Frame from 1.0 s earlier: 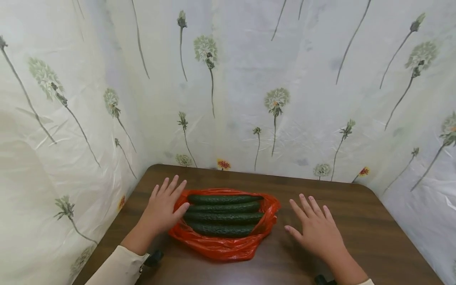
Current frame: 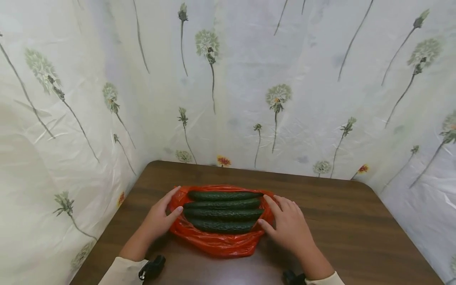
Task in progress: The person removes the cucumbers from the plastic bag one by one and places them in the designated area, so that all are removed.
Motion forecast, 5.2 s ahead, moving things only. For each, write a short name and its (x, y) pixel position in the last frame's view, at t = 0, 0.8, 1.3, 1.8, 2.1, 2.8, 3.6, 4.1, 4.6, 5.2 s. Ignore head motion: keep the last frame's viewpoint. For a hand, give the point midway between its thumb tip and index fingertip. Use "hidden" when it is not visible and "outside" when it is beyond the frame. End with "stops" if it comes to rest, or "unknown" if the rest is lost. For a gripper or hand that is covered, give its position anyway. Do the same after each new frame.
dark green cucumber: (222, 226) (222, 226) (222, 226) (222, 226) (223, 227) (223, 226) (224, 225) (225, 222) (228, 216) (238, 211)
right hand: (269, 205) (241, 208) (233, 212) (230, 219) (231, 226) (233, 226) (233, 225) (234, 220) (238, 216) (247, 209)

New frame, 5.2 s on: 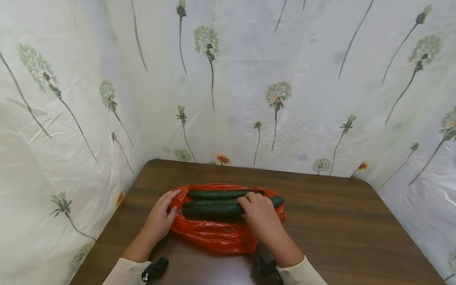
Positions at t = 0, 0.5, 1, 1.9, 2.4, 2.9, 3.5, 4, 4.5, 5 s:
dark green cucumber: (239, 210) (251, 204) (262, 201) (278, 197) (289, 196) (299, 197) (311, 203) (316, 210) (318, 213) (318, 214)
right hand: (248, 207) (260, 203) (268, 201) (284, 196) (294, 195) (304, 195) (314, 201) (319, 206) (321, 210) (318, 211)

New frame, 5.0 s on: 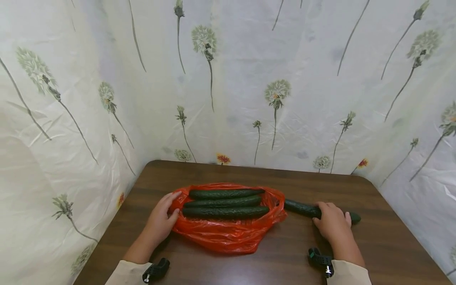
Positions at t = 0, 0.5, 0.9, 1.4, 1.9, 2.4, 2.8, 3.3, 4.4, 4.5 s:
right hand: (319, 209) (317, 201) (306, 186) (272, 185) (248, 195) (239, 201) (234, 205) (231, 208) stops

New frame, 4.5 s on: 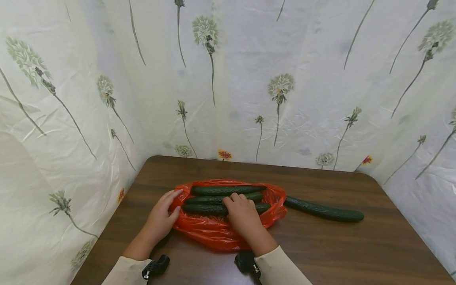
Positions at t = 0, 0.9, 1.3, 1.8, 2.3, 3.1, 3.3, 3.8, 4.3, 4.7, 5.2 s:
dark green cucumber: (227, 210) (227, 210) (228, 208) (230, 204) (233, 201) (250, 193) (256, 192) (268, 190) (278, 192) (287, 193) (297, 195)
right hand: (233, 207) (234, 207) (236, 205) (238, 201) (242, 199) (256, 192) (262, 191) (273, 189) (283, 191) (292, 191) (302, 193)

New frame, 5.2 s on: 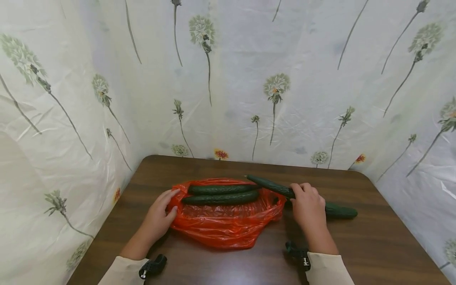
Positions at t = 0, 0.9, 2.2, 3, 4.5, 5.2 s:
dark green cucumber: (293, 193) (314, 201) (326, 215) stops
right hand: (297, 191) (315, 196) (325, 211) (324, 212) (320, 212) (306, 198)

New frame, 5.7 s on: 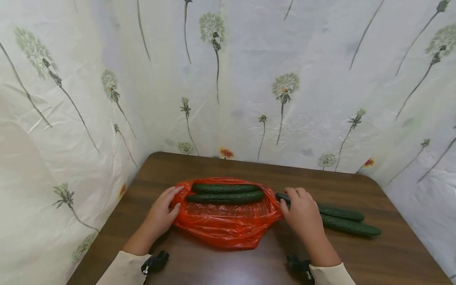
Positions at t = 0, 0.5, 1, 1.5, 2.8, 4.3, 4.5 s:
right hand: (289, 195) (263, 194) (246, 195) (235, 195) (233, 196) (236, 197) (237, 196)

